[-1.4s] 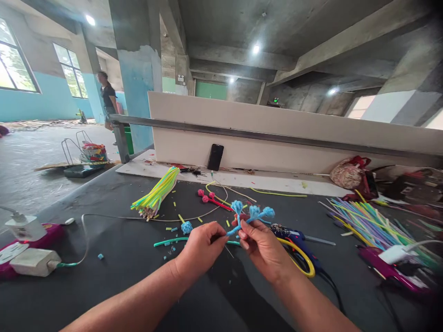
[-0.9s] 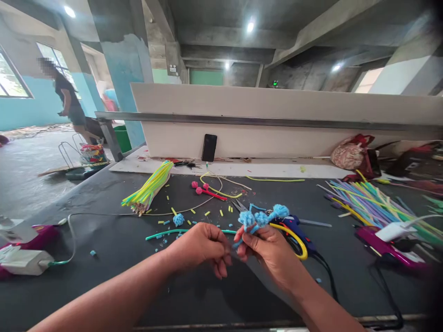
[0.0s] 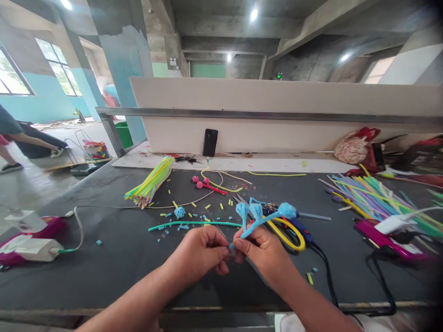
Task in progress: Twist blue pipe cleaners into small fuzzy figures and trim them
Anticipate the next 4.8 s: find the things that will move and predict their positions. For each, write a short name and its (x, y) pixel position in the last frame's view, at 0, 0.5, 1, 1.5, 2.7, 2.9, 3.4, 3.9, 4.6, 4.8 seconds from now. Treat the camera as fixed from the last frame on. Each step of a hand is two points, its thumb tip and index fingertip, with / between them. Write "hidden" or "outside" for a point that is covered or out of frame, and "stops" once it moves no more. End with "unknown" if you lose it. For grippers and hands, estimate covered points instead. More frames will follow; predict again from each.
blue two-bud pipe cleaner sprig: (258, 222) (259, 225) (253, 231) (250, 229) (248, 239) (244, 239) (240, 239) (236, 239) (233, 255) (227, 249)
blue single-bud pipe cleaner stem: (244, 226) (248, 231) (243, 234) (242, 238) (241, 241) (237, 244) (232, 250) (228, 254) (224, 261) (219, 262)
left hand: (230, 253)/(227, 252) (224, 256)/(227, 272) (230, 262)/(222, 273) (221, 287)/(226, 285) (224, 279)/(232, 299) (231, 287)/(218, 299) (220, 307)/outside (208, 300)/outside (217, 302)/(203, 317) (197, 292)/(189, 320)
right hand: (232, 240)/(236, 242) (240, 233)/(244, 248) (236, 244)/(239, 257) (231, 245)/(242, 262) (232, 252)/(239, 268) (229, 257)/(239, 273) (222, 257)/(237, 276) (221, 253)/(237, 272) (216, 285)/(225, 298) (211, 275)/(225, 288)

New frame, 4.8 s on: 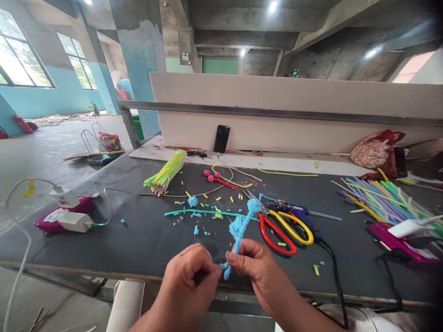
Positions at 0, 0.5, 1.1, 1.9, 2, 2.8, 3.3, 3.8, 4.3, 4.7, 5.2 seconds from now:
blue two-bud pipe cleaner sprig: (241, 233) (239, 239) (237, 235) (241, 245) (239, 245) (242, 241) (243, 246) (247, 235) (245, 236) (250, 228) (244, 230)
blue single-bud pipe cleaner stem: (234, 243) (230, 252) (233, 257) (228, 268) (229, 263) (228, 254) (233, 256) (232, 244) (227, 235) (229, 229) (225, 238)
left hand: (213, 267)/(208, 287) (204, 265)/(205, 290) (210, 251)/(218, 267) (231, 267)/(222, 273) (230, 267)/(223, 271) (212, 256)/(218, 262) (216, 260)/(218, 278) (224, 262)/(220, 258) (212, 239)/(214, 246) (220, 240)/(226, 245) (215, 228)/(222, 230)
right hand: (227, 253)/(238, 266) (234, 260)/(234, 271) (231, 248)/(233, 262) (234, 254)/(235, 255) (230, 256)/(232, 256) (231, 244)/(238, 257) (237, 244)/(240, 253) (233, 238)/(237, 250) (229, 234)/(231, 241) (235, 228)/(235, 235) (237, 232)/(248, 246)

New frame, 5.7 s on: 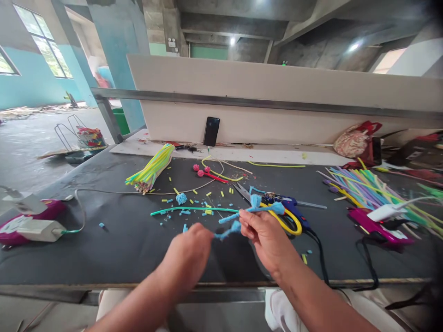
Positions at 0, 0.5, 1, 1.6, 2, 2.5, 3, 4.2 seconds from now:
blue two-bud pipe cleaner sprig: (249, 210) (240, 223) (231, 229) (236, 228) (239, 224) (242, 222) stops
blue single-bud pipe cleaner stem: (223, 235) (195, 221) stops
left hand: (207, 239)/(212, 245) (235, 229)/(238, 224) (233, 229)/(232, 231) (227, 240)/(231, 252) (223, 251)/(218, 256) (221, 244)/(214, 249) (220, 247)/(215, 242) (217, 242)/(214, 255)
right hand: (241, 211)/(250, 227) (222, 239)/(225, 238) (234, 223)/(239, 232) (236, 221)/(240, 229) (241, 216)/(243, 223) (242, 219)/(245, 225) (241, 220)/(243, 232) (234, 223)/(232, 229)

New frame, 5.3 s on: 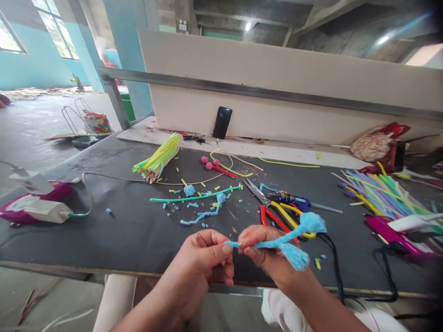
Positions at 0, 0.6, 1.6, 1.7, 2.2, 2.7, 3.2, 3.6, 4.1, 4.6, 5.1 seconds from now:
blue two-bud pipe cleaner sprig: (277, 243) (276, 244) (263, 229) (256, 225) (261, 226) (258, 225) (257, 227) (254, 224) (260, 226) (266, 220) (272, 229)
left hand: (234, 244)/(228, 251) (233, 245)/(228, 250) (233, 247)/(226, 252) (230, 244)/(225, 250) (238, 252)/(231, 266) (238, 257)/(235, 269) (230, 264)/(228, 270) (237, 264)/(239, 267) (235, 250)/(227, 259) (235, 252)/(237, 240) (233, 247)/(233, 263)
right hand: (246, 247)/(245, 250) (242, 246)/(241, 248) (251, 230)/(243, 240) (261, 222)/(251, 231) (244, 239)/(241, 240) (244, 234)/(243, 241) (239, 235)/(254, 252) (239, 233)/(252, 250) (244, 234)/(250, 252) (254, 221)/(261, 238) (236, 237)/(238, 242)

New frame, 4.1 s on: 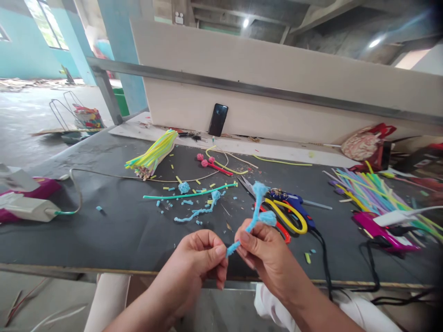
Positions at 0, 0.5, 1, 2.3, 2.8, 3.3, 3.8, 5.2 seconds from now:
blue two-bud pipe cleaner sprig: (253, 222) (259, 216) (265, 224) (255, 219) (251, 221) (254, 218) (249, 218) (259, 223)
left hand: (228, 246)/(220, 255) (228, 248)/(230, 236) (226, 243)/(226, 258) (226, 254)/(227, 258) (216, 255)/(221, 267) (221, 253)/(222, 262) (216, 256)/(230, 255) (228, 247)/(224, 257)
right hand: (237, 230)/(242, 247) (248, 217)/(254, 233) (229, 233)/(231, 238) (231, 232)/(237, 243) (228, 237)/(238, 250) (231, 232)/(238, 242) (231, 228)/(240, 244) (237, 227)/(242, 247)

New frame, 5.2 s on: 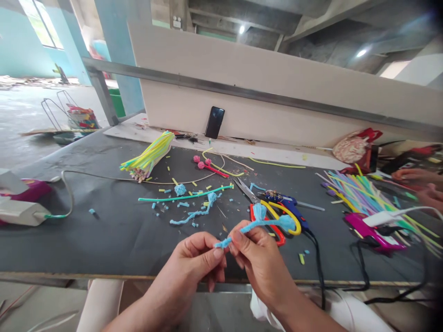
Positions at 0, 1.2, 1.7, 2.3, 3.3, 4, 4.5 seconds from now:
blue two-bud pipe cleaner sprig: (254, 224) (249, 222) (253, 213) (260, 201) (272, 206) stops
left hand: (224, 249)/(220, 259) (216, 247)/(220, 246) (226, 237)/(224, 245) (246, 225)/(243, 227) (245, 215)/(242, 214) (241, 221)/(241, 217) (245, 219)/(244, 218)
right hand: (232, 229)/(238, 249) (229, 227)/(233, 243) (226, 229)/(243, 240) (253, 202)/(249, 208) (260, 203)/(258, 217) stops

